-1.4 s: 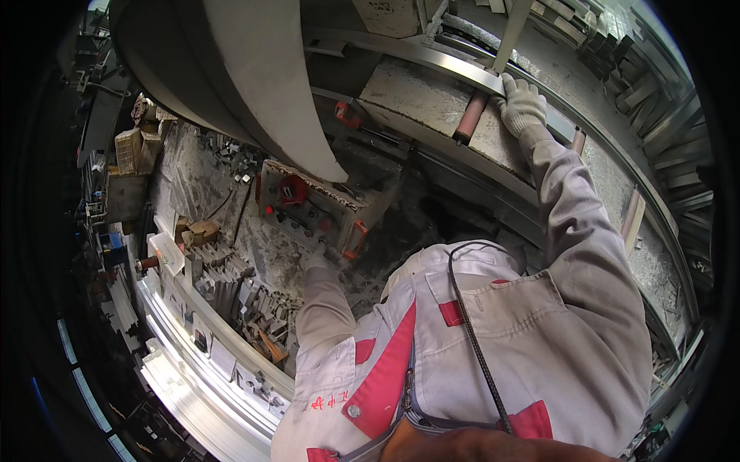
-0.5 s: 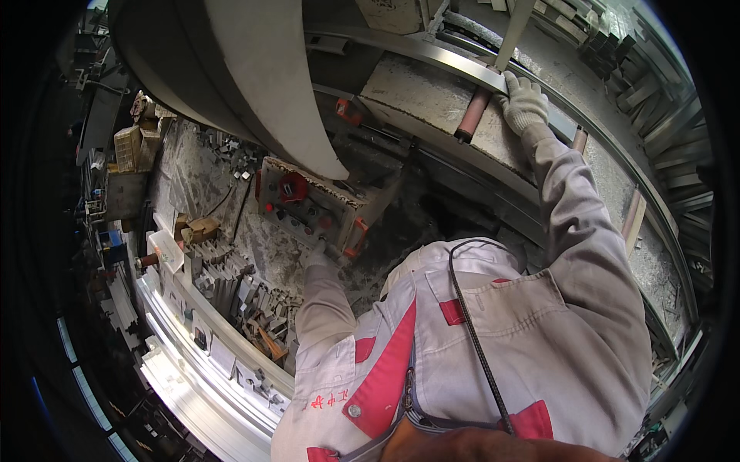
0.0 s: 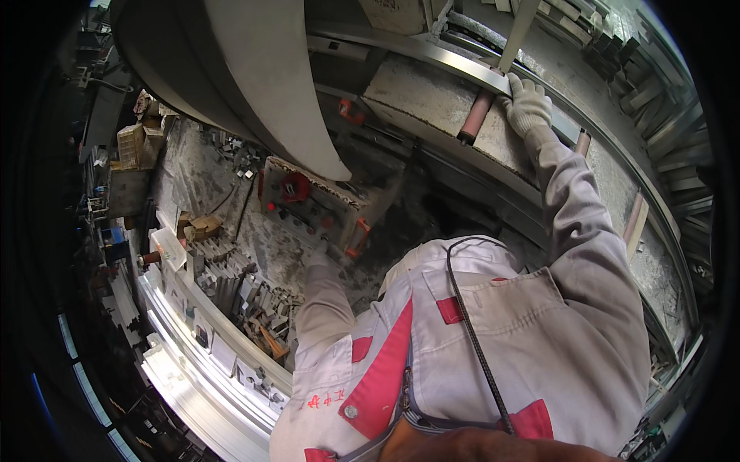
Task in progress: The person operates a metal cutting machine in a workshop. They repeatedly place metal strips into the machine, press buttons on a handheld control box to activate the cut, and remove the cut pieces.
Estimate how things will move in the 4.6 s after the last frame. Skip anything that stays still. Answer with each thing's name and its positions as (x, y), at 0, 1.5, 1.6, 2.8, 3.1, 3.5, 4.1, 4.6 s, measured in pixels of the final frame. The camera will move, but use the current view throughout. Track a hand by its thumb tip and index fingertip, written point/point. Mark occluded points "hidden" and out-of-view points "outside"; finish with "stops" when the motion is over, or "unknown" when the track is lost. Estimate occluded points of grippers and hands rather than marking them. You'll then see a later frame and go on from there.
long aluminium tube: (466, 67) (395, 36) stops
short notched metal template with square hole: (335, 47) (335, 47) (335, 47) (327, 47) (314, 48) (390, 84) stops
left hand: (321, 240)/(327, 241) (342, 286)/(346, 288) (344, 289)/(347, 290) (360, 293)/(363, 295) (372, 302)/(381, 304) (346, 274)/(348, 275) (310, 219)/(308, 227) (291, 206)/(295, 214)
right hand: (505, 99)/(512, 76) (468, 166)/(473, 142) (466, 169)/(471, 146) (351, 59)/(353, 46) (341, 52)/(345, 45) (386, 63)/(391, 54) (309, 28)/(318, 18) (316, 23)/(319, 20)

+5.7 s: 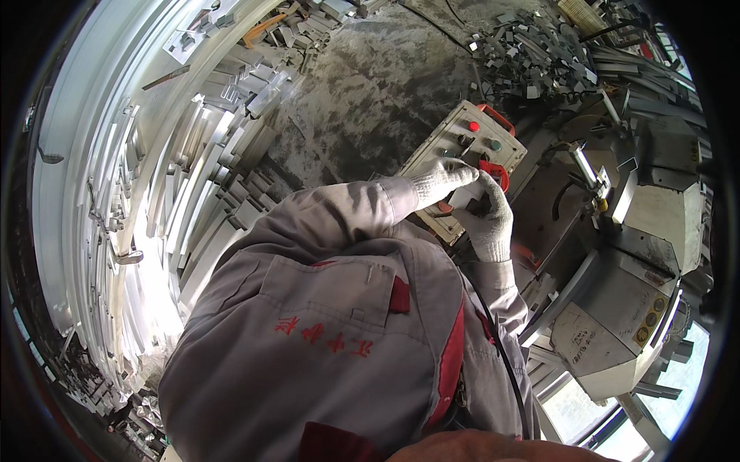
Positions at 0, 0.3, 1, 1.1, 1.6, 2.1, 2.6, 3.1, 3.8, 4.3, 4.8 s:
long aluminium tube: (553, 310) (553, 310) (553, 310) (553, 310) (553, 310) (553, 310) (553, 310) (553, 310) (535, 315) (550, 302) (550, 308)
small cut aluminium piece: (466, 194) (410, 156) (281, 193) (285, 185) (268, 165) (219, 76) hidden hidden hidden hidden hidden
left hand: (475, 171)/(478, 176) (402, 137)/(411, 149) (267, 177)/(281, 185) (271, 168)/(286, 178) (257, 155)/(261, 164) (207, 73)/(220, 77) (249, 98)/(254, 105) (268, 102)/(270, 110) (387, 121)/(389, 113) (494, 199)/(501, 191) (524, 231)/(529, 223)
right hand: (456, 211)/(477, 175) (402, 206)/(407, 178) (433, 165)/(441, 148) (419, 173)/(426, 156) (430, 179)/(437, 165) (394, 149)/(402, 134) (373, 188)/(386, 174) (399, 225)/(415, 218) (482, 362)/(504, 366) (501, 348)/(515, 346) (507, 349)/(525, 350)

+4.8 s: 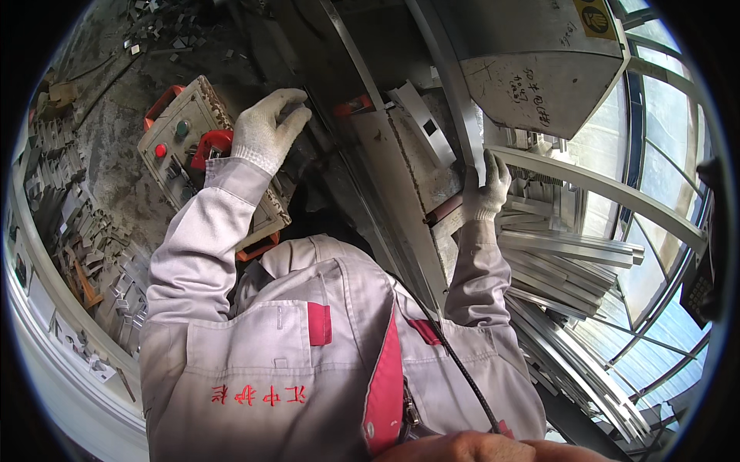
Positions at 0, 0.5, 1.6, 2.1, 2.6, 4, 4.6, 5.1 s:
long aluminium tube: (453, 87) (447, 65) (462, 84) (455, 83) (447, 83) stops
short notched metal template with square hole: (422, 124) (426, 91) outside outside outside outside outside outside
left hand: (306, 113)/(302, 95) (380, 123)/(376, 104) (400, 23)/outside (401, 28)/outside (400, 29)/outside (180, 175)/(170, 177) (177, 178)/(170, 172) (220, 226)/(221, 234)
right hand: (469, 169)/(484, 152) (439, 142)/(453, 120) (405, 24)/(411, 18) (414, 30)/(406, 1) (415, 26)/outside (426, 24)/outside (423, 23)/outside (426, 78)/(424, 54)

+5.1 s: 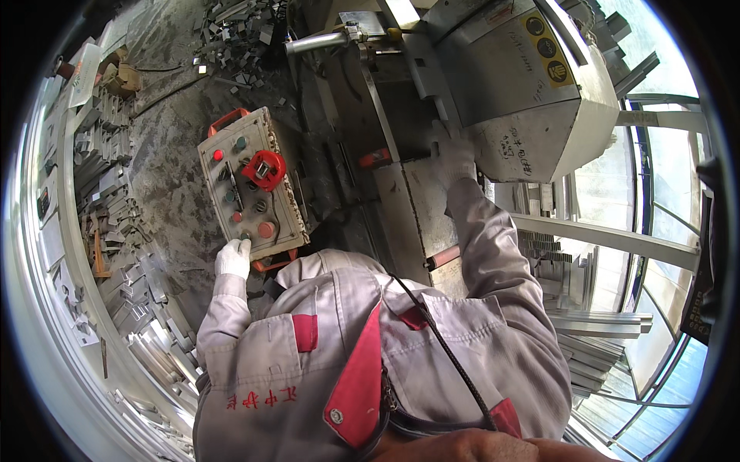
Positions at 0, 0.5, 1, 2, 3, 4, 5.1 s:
long aluminium tube: (447, 121) (476, 168) (486, 219) (499, 233) (509, 238) stops
left hand: (247, 239)/(245, 247) (237, 227)/(242, 236) (240, 218)/(243, 228) (235, 220)/(234, 231) (228, 222)/(225, 228) (224, 223)/(219, 218) (228, 223)/(227, 230)
right hand: (438, 143)/(438, 122) (467, 239)/(484, 225) stops

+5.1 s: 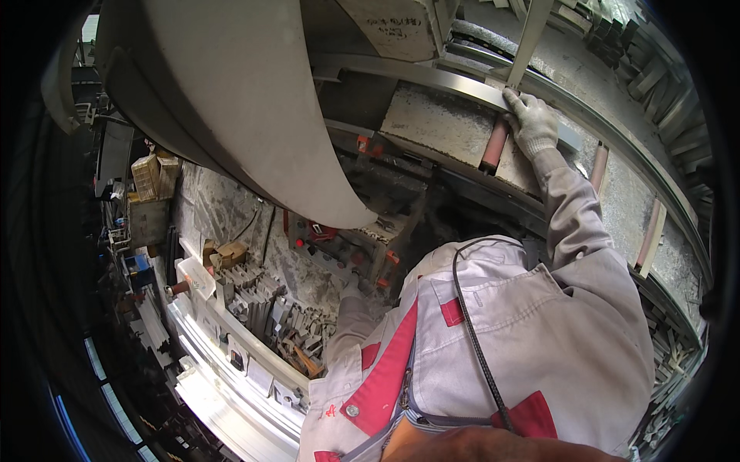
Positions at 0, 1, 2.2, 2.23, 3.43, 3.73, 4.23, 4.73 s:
long aluminium tube: (461, 84) (462, 86) (465, 87) (464, 87) (440, 77) (410, 75) (382, 77) (355, 81)
short notched metal template with square hole: (326, 68) (326, 68) (326, 68) (326, 68) (326, 68) (326, 68) (319, 73) (356, 81)
left hand: (353, 272)/(358, 277) (353, 271)/(357, 277) (367, 295)/(371, 298) (367, 295)/(371, 299) (391, 309)/(394, 311) (367, 293)/(372, 294) (350, 264)/(350, 268) (321, 245)/(323, 251)
right hand: (509, 115)/(506, 92) (510, 113)/(505, 90) (508, 111)/(505, 88) (508, 111)/(505, 88) (536, 118)/(534, 94) (498, 101)/(493, 76) (357, 64)/(337, 56) (396, 64)/(371, 61)

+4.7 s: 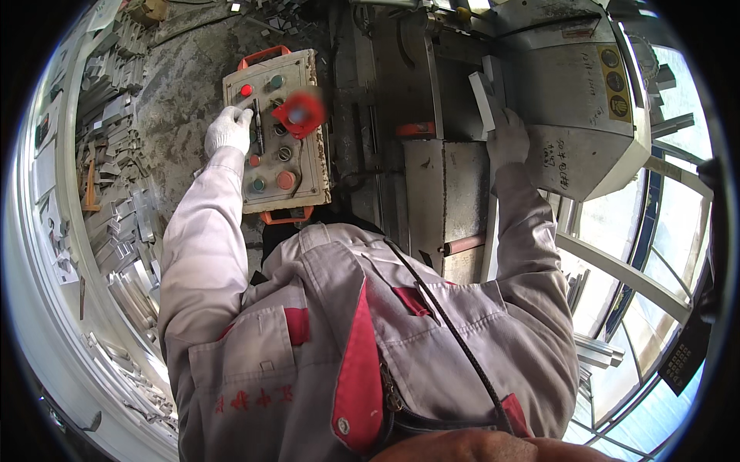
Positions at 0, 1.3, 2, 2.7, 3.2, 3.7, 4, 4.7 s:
long aluminium tube: (490, 219) (490, 219) (490, 219) (490, 219) (490, 219) (490, 219) (490, 219) (496, 160)
short notched metal template with square hole: (482, 102) hidden hidden hidden hidden hidden hidden (474, 171)
small cut aluminium piece: hidden (481, 29) (269, 164) (213, 261) (184, 273) hidden hidden hidden
left hand: (249, 112)/(239, 117) (215, 260)/(219, 263) (285, 176)/(272, 147) (206, 263)/(210, 260) (176, 271)/(183, 268) (89, 288)/(94, 275) (163, 259)/(172, 256) (168, 226)/(169, 225)
right hand: (496, 130)/(496, 108) (473, 21)/(473, 24) (296, 180)/(271, 170) outside (427, 86)/(426, 68) (445, 165)/(452, 151) (448, 173)/(457, 159) (478, 231)/(502, 222)

